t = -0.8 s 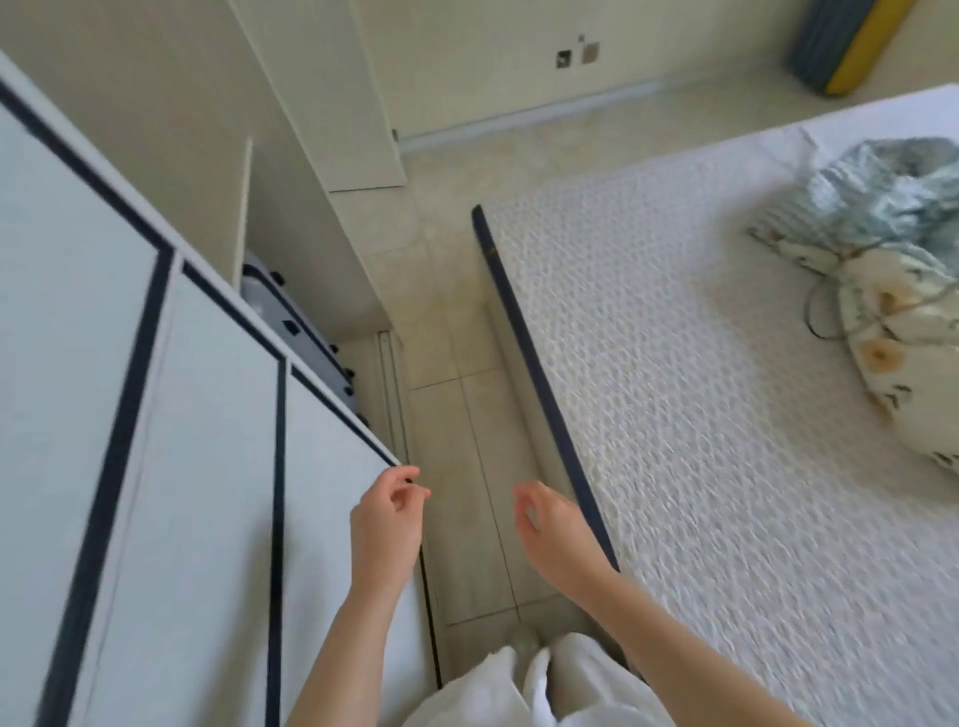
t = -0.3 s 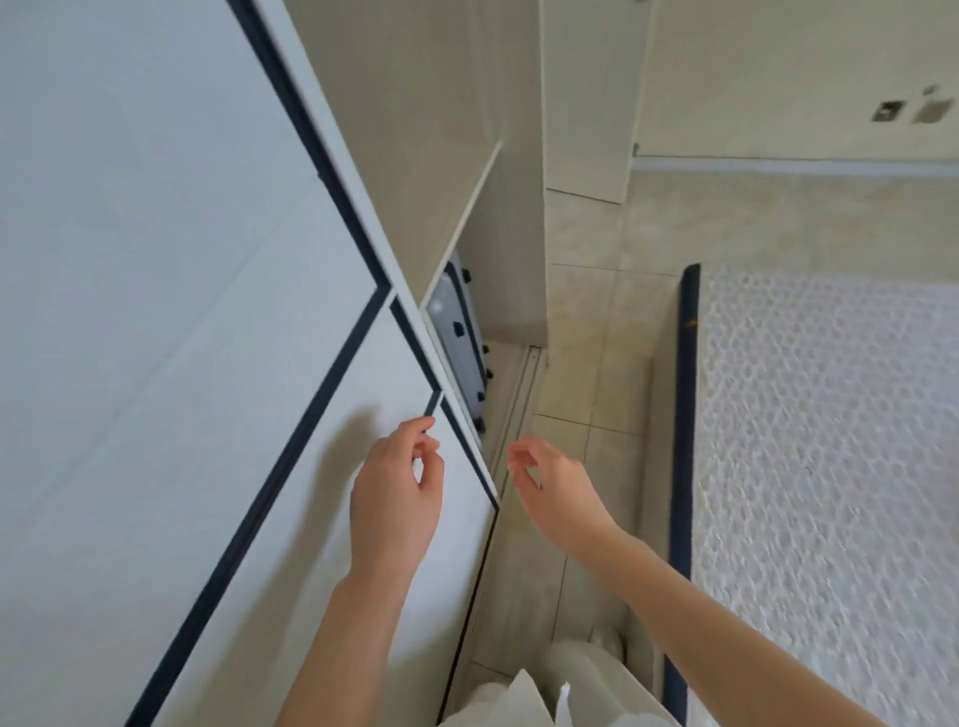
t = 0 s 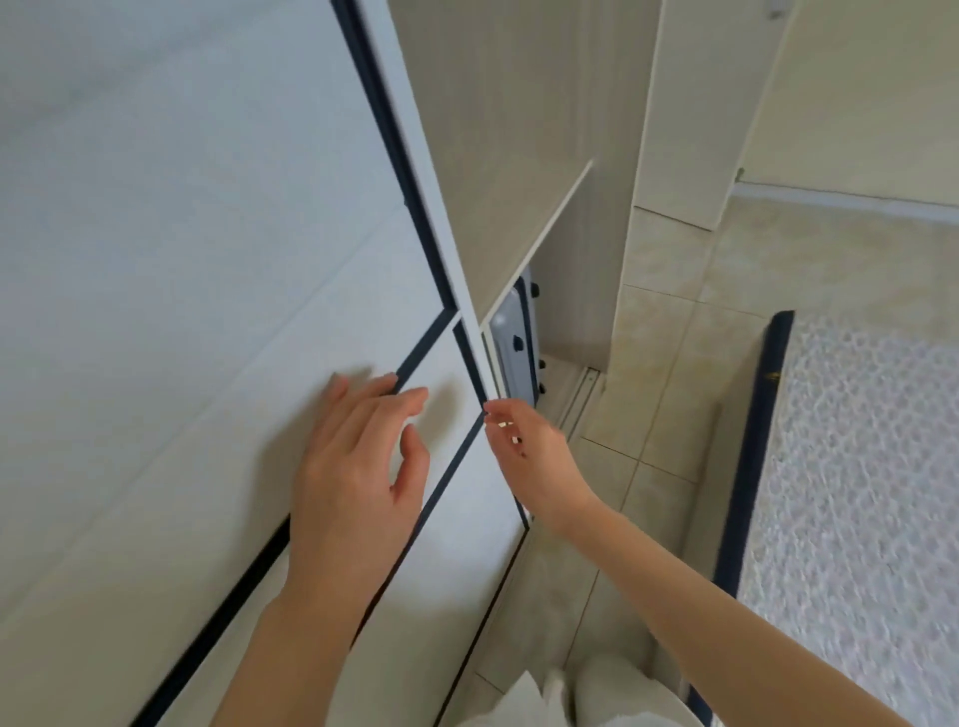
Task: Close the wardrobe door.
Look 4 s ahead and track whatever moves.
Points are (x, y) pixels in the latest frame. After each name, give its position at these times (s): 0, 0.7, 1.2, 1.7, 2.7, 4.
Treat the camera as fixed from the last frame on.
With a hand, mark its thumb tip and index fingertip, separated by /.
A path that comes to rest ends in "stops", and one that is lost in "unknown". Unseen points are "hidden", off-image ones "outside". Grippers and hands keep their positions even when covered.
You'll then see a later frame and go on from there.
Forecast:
white sliding wardrobe door with black trim: (240, 405) (215, 366) (317, 269) (433, 130) (536, 60) (525, 87)
left hand: (394, 423)/(408, 396) (374, 406)/(386, 331) (456, 301)/(470, 241) (545, 186)/(552, 141) (598, 116)/(626, 45) (626, 98)/(628, 74)
right hand: (491, 421)/(483, 405) (433, 337)/(473, 324) (493, 257)/(520, 256) (549, 188)/(564, 185) (621, 88)/(625, 93) (637, 103)/(640, 100)

